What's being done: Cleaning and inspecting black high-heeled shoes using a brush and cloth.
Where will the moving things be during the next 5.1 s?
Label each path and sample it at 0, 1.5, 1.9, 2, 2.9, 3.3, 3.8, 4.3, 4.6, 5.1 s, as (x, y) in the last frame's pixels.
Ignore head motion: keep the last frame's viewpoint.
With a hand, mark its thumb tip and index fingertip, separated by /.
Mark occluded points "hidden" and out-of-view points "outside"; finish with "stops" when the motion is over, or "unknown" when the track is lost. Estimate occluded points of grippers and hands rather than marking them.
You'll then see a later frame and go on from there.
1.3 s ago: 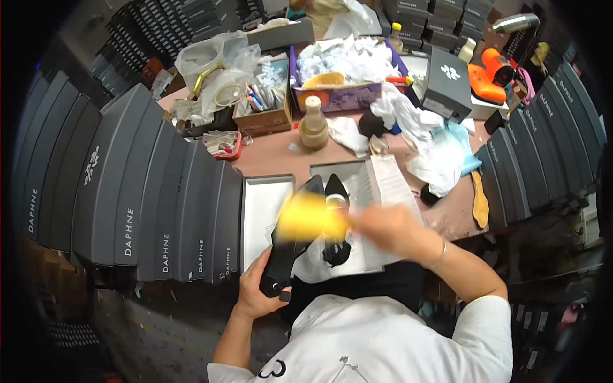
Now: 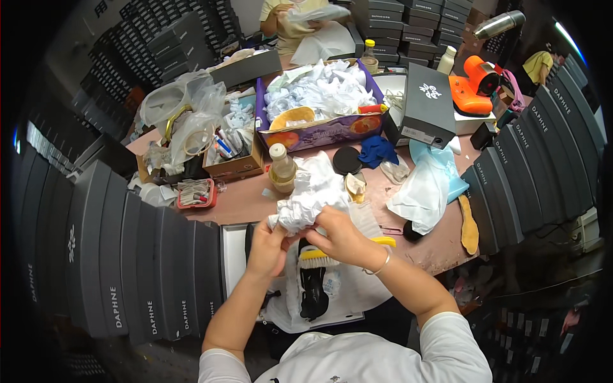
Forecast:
yellow cleaning brush: (330, 254) (359, 225) (348, 266) (300, 290) (297, 311) (297, 314) (271, 307) (262, 302) (276, 316) (334, 278)
black high-heeled shoe: (252, 241) (234, 258) (267, 300) (280, 308) (278, 310) (274, 305) (269, 303) (251, 281) (238, 268) (229, 267)
left hand: (283, 218)/(293, 207) (240, 281)/(240, 278) (279, 332)/(279, 328) (294, 330)/(292, 325) (287, 338)/(285, 329) (285, 335)/(281, 329) (279, 335)/(276, 328) (215, 277)/(251, 276) (209, 266)/(239, 267) (204, 255)/(233, 268)
right hand: (310, 231)/(302, 214) (367, 247)/(361, 218) (364, 283)/(340, 266) (342, 302)/(310, 287) (325, 322)/(304, 307) (326, 324)/(305, 309) (318, 300)/(294, 284) (294, 319)/(274, 301) (308, 332)/(287, 317) (352, 300)/(347, 276)

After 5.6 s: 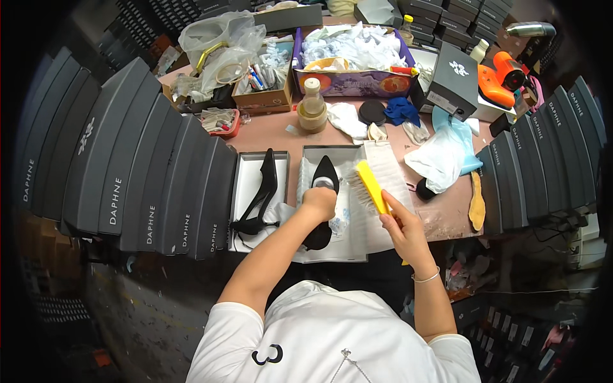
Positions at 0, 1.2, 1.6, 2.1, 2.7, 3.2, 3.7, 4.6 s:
yellow cleaning brush: (374, 191) (362, 173) (321, 224) (358, 177) (376, 159) (334, 172) (312, 226) (340, 195)
black high-heeled shoe: (322, 199) (297, 236) (313, 235) (317, 203) (315, 205) (297, 200) (262, 174) (281, 163)
left hand: (333, 212)/(325, 205) (313, 261)/(320, 252) (314, 266)/(316, 253) (315, 237)/(322, 235) (319, 237)/(327, 226) (277, 180)/(318, 196) (234, 166)/(279, 175) (240, 132)/(265, 128)
right hand: (381, 219)/(383, 195) (362, 208)/(369, 170) (360, 244)/(340, 219) (363, 207)/(370, 175) (384, 189)/(387, 164) (363, 202)/(351, 170) (339, 250)/(328, 223) (352, 232)/(359, 197)

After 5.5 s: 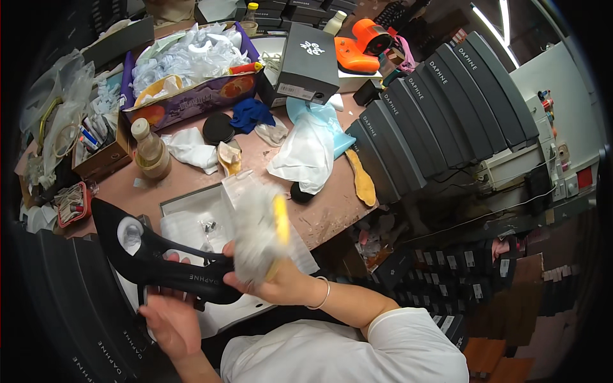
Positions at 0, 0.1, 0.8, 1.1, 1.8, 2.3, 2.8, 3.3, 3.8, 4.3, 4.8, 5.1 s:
yellow cleaning brush: (268, 233) (225, 298) (219, 324) (237, 168) hidden hidden hidden hidden (275, 218) stops
black high-heeled shoe: (163, 263) (142, 266) (164, 263) (158, 279) (201, 268) (205, 273) (205, 273) (205, 273) (221, 258) (218, 258) (213, 252) (214, 250)
black ankle strap with buckle: hidden hidden hidden (192, 262) (193, 243) (218, 297) (198, 370) (252, 328) (257, 282) (249, 284) (250, 274) (251, 268)
left hand: (137, 305)/(152, 254) (148, 276)/(164, 256) (161, 270)/(177, 242) (140, 263)/(160, 258) (179, 257)/(204, 254) (243, 287)/(218, 271) (184, 327)/(172, 317) (243, 306)/(254, 302) (250, 300)/(243, 286) (249, 304)/(241, 290) (246, 307)/(236, 302) (242, 308)/(233, 305)
right hand: (228, 286)/(222, 253) (225, 306)/(209, 265) (260, 267)/(237, 255) (256, 182)/(246, 165) (210, 196)/(204, 193) (230, 268)/(215, 256) (191, 318)/(174, 314) (262, 302)/(258, 298) (272, 290)/(270, 285) (265, 291)/(261, 289) (257, 301)/(238, 283) (249, 306)/(240, 294)

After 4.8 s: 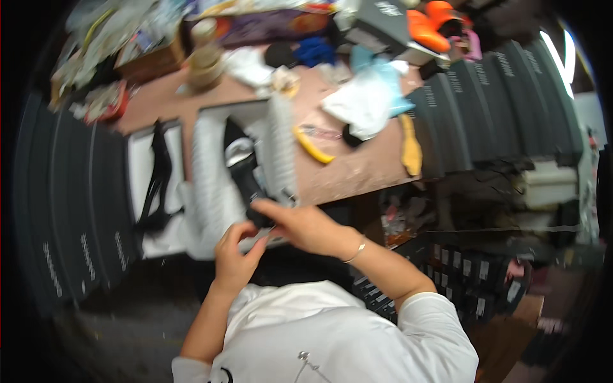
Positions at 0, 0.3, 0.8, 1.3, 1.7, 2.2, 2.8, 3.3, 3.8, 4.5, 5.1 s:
black high-heeled shoe: (244, 170) (246, 168) (248, 170) (248, 173) (247, 176) (245, 176) (241, 173) (244, 172) (248, 163) (242, 174) (227, 171)
white foam wrapping sheet: (281, 148) (281, 148) (281, 148) (281, 148) (281, 148) (281, 148) (281, 148) (282, 153) (297, 153) stops
black ankle strap with buckle: (281, 196) (283, 192) (278, 202) (272, 212) (267, 222) (264, 221) (260, 219) hidden hidden hidden hidden
left hand: (262, 239)/(252, 229) (256, 238)/(248, 232) (256, 236)/(248, 233) (261, 235)/(254, 229) (265, 233)/(257, 226) (264, 234)/(252, 223) (247, 236)/(243, 228) (246, 238)/(243, 227) (239, 219)/(237, 217) (215, 199)/(218, 189) (216, 189)/(234, 175)
right hand: (276, 234)/(262, 208) (266, 235)/(261, 220) (271, 228)/(277, 212) (286, 222)/(297, 219) (283, 222)/(282, 216) (270, 225)/(265, 207) (295, 214)/(274, 198) (271, 182)/(265, 174) (251, 237)/(246, 188) (241, 229)/(253, 203) (261, 241)/(245, 195)

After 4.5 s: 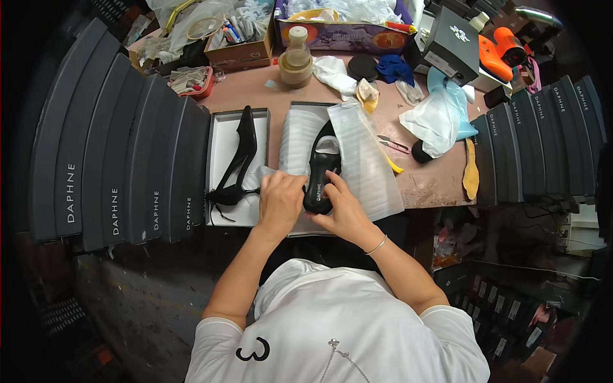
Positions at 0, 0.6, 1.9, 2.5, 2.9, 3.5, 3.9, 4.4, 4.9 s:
black high-heeled shoe: (239, 160) (239, 160) (239, 160) (248, 156) (243, 154) (247, 166) stops
black high-heeled shoe: (323, 168) (312, 161) (334, 165) (320, 163) stops
left hand: (296, 183)/(301, 176) (302, 174)/(319, 166) (304, 201)/(294, 174) (229, 188)/(228, 173) (227, 199)/(224, 183) (263, 201)/(257, 183) (265, 213)/(254, 214) (251, 208)/(243, 210) (235, 199)/(230, 191)
right hand: (312, 215)/(327, 195) (332, 227)/(331, 183) (359, 210)/(360, 174) (279, 217)/(269, 182) (238, 204)/(230, 179) (287, 205)/(278, 180) (283, 209)/(278, 194) (270, 205)/(263, 192) (288, 204)/(280, 189)

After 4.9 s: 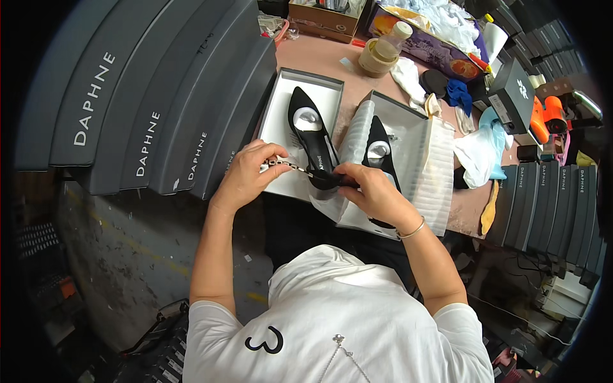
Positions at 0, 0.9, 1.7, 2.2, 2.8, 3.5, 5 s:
pink thread snips: hidden (448, 167) (448, 167) (435, 157) (401, 216) (400, 205) (393, 207)
left hand: (285, 169)/(280, 159) (293, 117)/(291, 108) (377, 208)/(371, 209) (389, 210)/(381, 206) (372, 189)/(378, 188) (394, 193)/(393, 186) (375, 202)/(378, 196)
right hand: (343, 191)/(339, 173) (352, 183)/(347, 173) (402, 205)/(398, 194) (430, 162)/(430, 158) (397, 227)/(404, 204) (398, 210)/(401, 195) (381, 213)/(387, 194)

